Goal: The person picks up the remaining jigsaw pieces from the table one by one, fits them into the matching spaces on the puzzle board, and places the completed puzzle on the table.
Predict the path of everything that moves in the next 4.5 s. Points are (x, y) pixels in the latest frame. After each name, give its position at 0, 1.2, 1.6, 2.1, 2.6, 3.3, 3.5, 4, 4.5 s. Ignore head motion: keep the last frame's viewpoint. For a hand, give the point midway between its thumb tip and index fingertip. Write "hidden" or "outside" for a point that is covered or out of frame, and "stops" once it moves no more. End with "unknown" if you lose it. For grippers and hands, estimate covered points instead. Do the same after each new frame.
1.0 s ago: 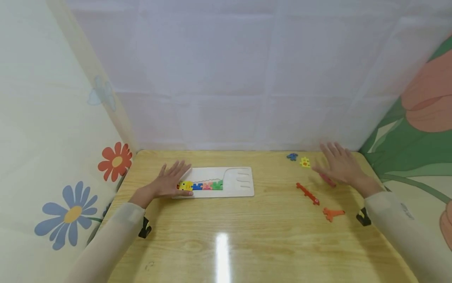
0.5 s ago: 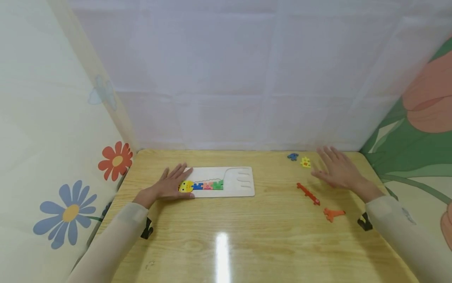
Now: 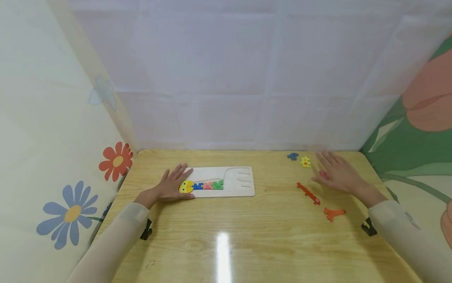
right hand: (307, 166) (305, 180) (302, 185) (299, 188) (298, 189) stops

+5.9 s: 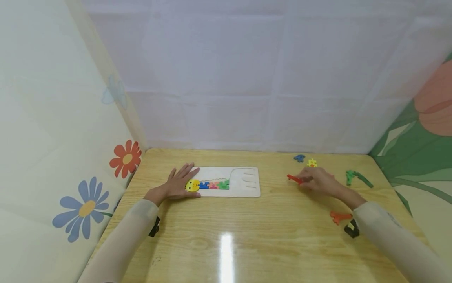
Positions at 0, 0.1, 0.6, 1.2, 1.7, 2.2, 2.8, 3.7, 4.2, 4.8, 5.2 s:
long red jigsaw piece: (298, 181) (296, 180) (289, 177) (281, 176) (274, 174) (268, 172) (262, 170) (250, 169) (244, 170) (236, 172) (232, 173)
right hand: (290, 183) (289, 182) (281, 179) (274, 178) (267, 176) (261, 174) (254, 172) (242, 171) (236, 172) (227, 174) (223, 174)

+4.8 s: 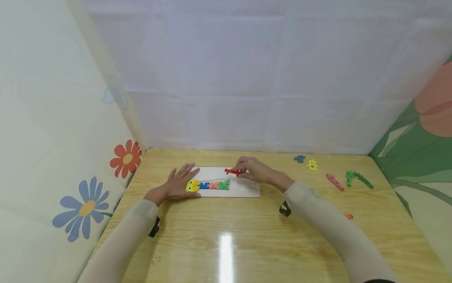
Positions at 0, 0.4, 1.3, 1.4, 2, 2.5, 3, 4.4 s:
long red jigsaw piece: (236, 172) (232, 173) (223, 173) (222, 174) (218, 177) (213, 179) stops
right hand: (227, 174) (223, 175) (214, 176) (213, 176) (209, 178) (203, 180) stops

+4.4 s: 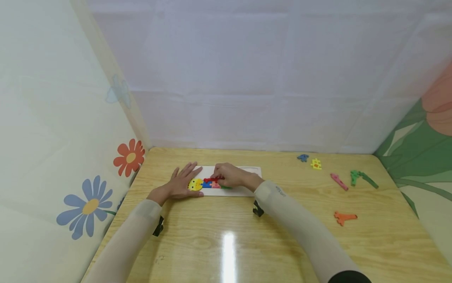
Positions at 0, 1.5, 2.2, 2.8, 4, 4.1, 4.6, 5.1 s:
right hand: (206, 180) (205, 181) (205, 181) (208, 180) (224, 178) (226, 178) (233, 178) (241, 177)

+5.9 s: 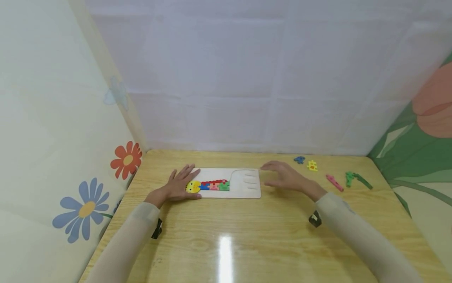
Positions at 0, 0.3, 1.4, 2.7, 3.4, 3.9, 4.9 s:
right hand: (255, 176) (262, 173) (282, 167) (298, 164) (301, 164) stops

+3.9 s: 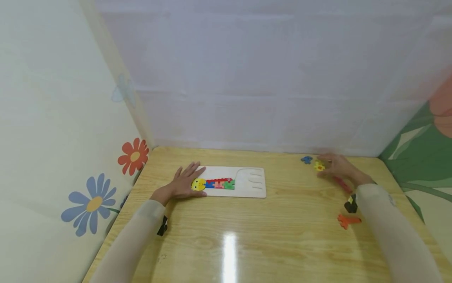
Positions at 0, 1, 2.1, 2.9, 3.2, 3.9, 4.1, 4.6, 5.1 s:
small yellow jigsaw piece: (319, 166) (319, 167) (319, 167) (316, 168) (314, 168) (309, 169) (307, 169) (301, 171) (295, 171)
right hand: (310, 166) (311, 167) (310, 168) (307, 168) (305, 169) (301, 170) (299, 171) (293, 171) (286, 172)

